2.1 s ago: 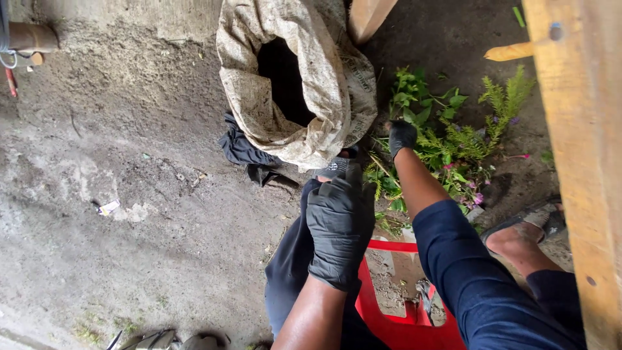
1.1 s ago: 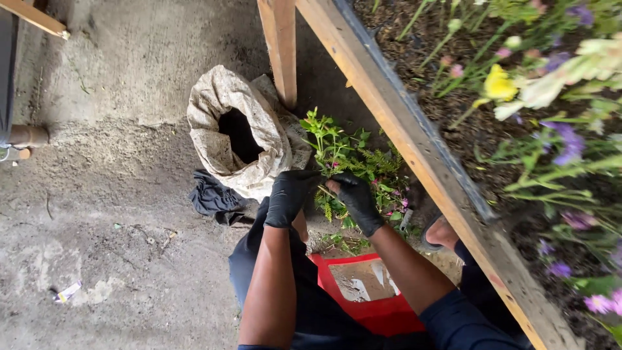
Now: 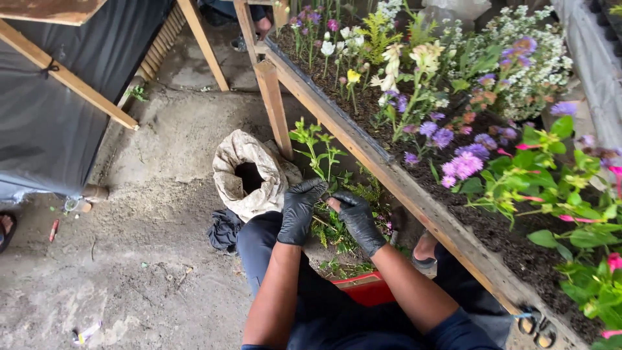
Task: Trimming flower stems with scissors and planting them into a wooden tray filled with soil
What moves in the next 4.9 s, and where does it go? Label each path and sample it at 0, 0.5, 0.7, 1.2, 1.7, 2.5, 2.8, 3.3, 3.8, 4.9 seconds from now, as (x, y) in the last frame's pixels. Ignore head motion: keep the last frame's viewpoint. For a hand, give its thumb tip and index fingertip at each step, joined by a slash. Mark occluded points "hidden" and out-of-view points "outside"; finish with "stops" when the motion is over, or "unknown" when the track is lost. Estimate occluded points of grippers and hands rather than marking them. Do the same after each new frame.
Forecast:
leafy green sprig: (317, 149) (381, 175) (442, 200) (555, 243) (582, 239) (583, 257) (577, 261) (559, 260) (568, 261) (568, 261)
left hand: (330, 189)/(326, 184) (373, 209)/(366, 203) (425, 234)/(417, 221) (507, 261)/(501, 256) (524, 253)/(515, 256) (519, 257)/(514, 256) (523, 263)/(520, 255) (514, 268)/(505, 252) (506, 262)/(480, 253) (315, 197)/(311, 196)
right hand: (324, 197)/(330, 191) (358, 222)/(365, 213) (364, 262)/(365, 255) (374, 279)/(378, 262) (370, 281)/(372, 272) (390, 280)/(395, 269) (405, 277)/(409, 264) (454, 314)/(457, 295) (470, 349)/(476, 329) (388, 261)/(390, 264)

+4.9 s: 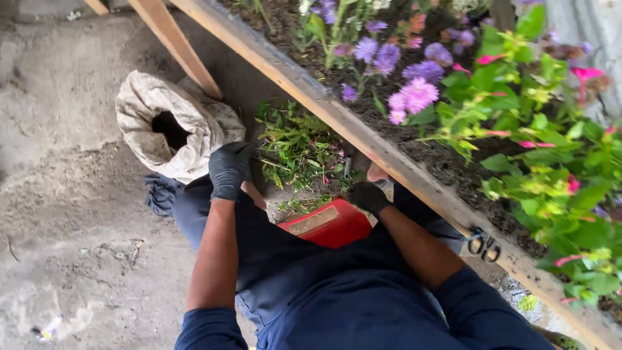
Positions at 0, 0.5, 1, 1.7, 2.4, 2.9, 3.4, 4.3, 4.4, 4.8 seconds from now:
thin wooden stick: (269, 162) (269, 162) (269, 162) (269, 162) (269, 162) (269, 162) (269, 162) (267, 152) (265, 150) (281, 141)
left hand: (252, 146)/(249, 144) (230, 126)/(229, 126) (237, 131)/(228, 121) (245, 126)/(237, 118) (243, 136)/(231, 130) (226, 136)/(216, 134) (230, 137)/(216, 132) (241, 135)/(226, 133) (242, 135)/(228, 134) (244, 133)/(237, 138)
right hand: (345, 195)/(348, 196) (349, 184)/(356, 190) (347, 150)/(354, 154) (350, 162)/(356, 158) (349, 146)/(354, 146) (316, 184)/(321, 188) (286, 169)/(289, 170) (277, 158)/(280, 160) (276, 156)/(279, 158) (293, 152)/(293, 150)

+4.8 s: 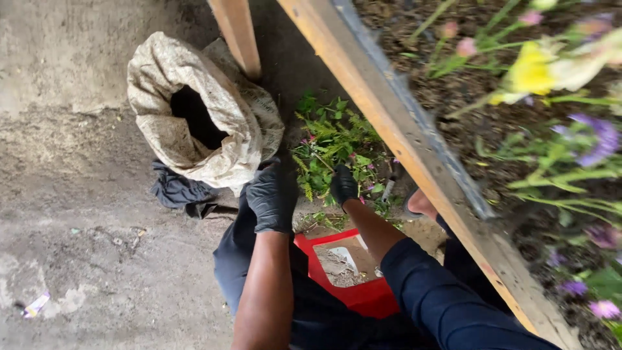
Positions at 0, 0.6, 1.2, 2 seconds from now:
thin wooden stick: (324, 162) (404, 299) outside outside
left hand: (297, 170)/(285, 173) (384, 266)/(377, 256) outside (566, 332)/(568, 322)
right hand: (334, 175)/(333, 171) (373, 264)/(373, 252) outside outside

